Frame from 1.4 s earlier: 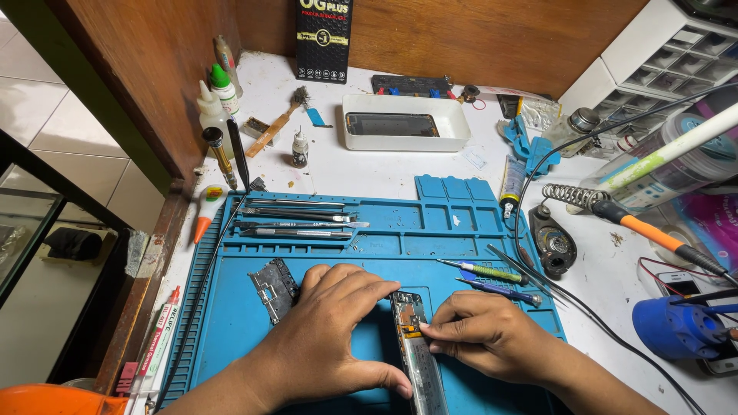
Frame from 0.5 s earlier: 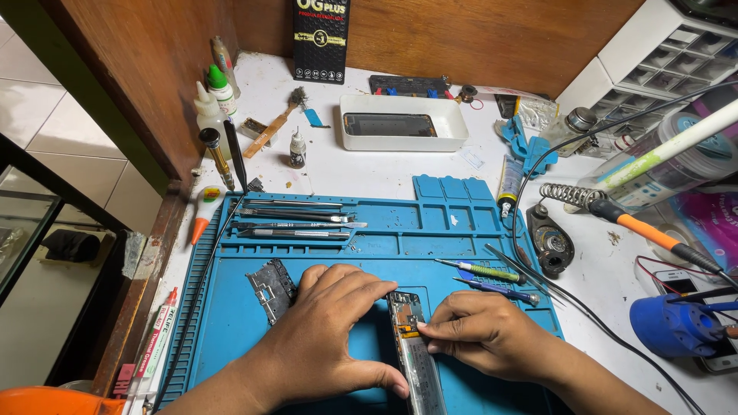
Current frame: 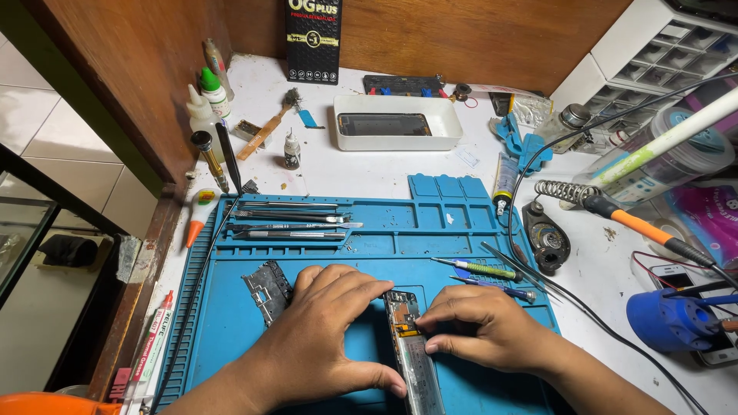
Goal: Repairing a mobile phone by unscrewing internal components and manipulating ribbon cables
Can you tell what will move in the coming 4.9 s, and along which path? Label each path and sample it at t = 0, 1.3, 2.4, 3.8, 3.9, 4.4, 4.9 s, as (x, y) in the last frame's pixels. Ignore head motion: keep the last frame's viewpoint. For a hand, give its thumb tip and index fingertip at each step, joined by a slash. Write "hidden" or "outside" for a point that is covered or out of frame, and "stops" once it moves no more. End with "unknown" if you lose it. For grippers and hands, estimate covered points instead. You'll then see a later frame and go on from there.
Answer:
left hand: (400, 401)/(392, 288) (401, 401)/(391, 288) (380, 395)/(383, 290) (389, 385)/(389, 295) (391, 382)/(391, 294) (399, 375)/(396, 296) (400, 377)/(397, 297)

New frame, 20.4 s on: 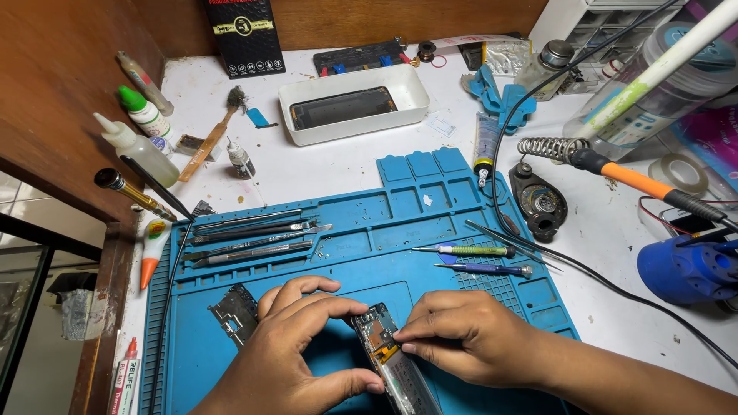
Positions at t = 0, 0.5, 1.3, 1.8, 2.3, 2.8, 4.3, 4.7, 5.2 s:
opened smartphone with exposed battery and circuit board: (397, 365) (396, 366) (397, 368) (397, 368) (396, 368) (395, 367) (398, 367) (395, 369) (384, 350)
left hand: (379, 392)/(366, 313) (382, 392)/(366, 313) (383, 395)/(367, 314) (383, 395)/(367, 314) (382, 395)/(366, 314) (381, 394)/(365, 315) (372, 379)/(369, 305) (370, 356)/(365, 298) (383, 374)/(391, 319)
right hand: (408, 349)/(394, 338) (406, 348)/(394, 342) (404, 348)/(396, 342) (403, 348)/(397, 341) (403, 349)/(395, 343) (406, 351)/(398, 343) (418, 332)/(408, 294) (417, 345)/(389, 292) (421, 333)/(400, 289)

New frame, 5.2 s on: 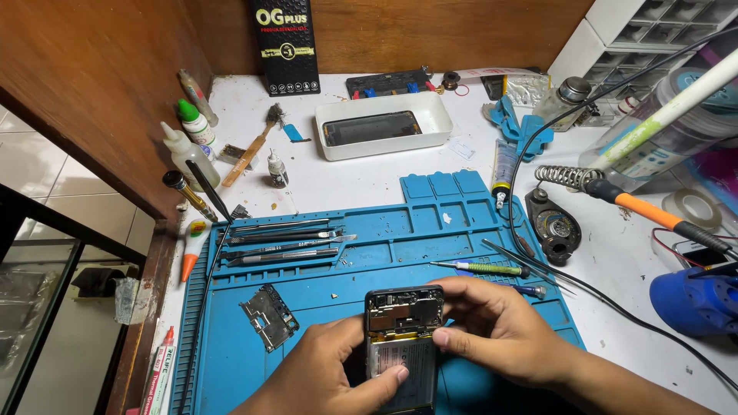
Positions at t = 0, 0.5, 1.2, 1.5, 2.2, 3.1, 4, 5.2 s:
opened smartphone with exposed battery and circuit board: (402, 352) (408, 368) (403, 358) (395, 352) (398, 365) (407, 369) (396, 361) (422, 368)
left hand: (401, 373)/(410, 323) (407, 390)/(419, 333) (409, 383)/(416, 321) (399, 373)/(403, 311) (394, 374)/(394, 325) (409, 398)/(410, 339) (404, 388)/(404, 319) (418, 379)/(427, 332)
right hand: (438, 338)/(419, 296) (438, 353)/(427, 343) (437, 348)/(411, 318) (432, 332)/(427, 318) (450, 356)/(424, 341) (445, 382)/(429, 352) (441, 343)/(433, 331) (446, 360)/(436, 334)

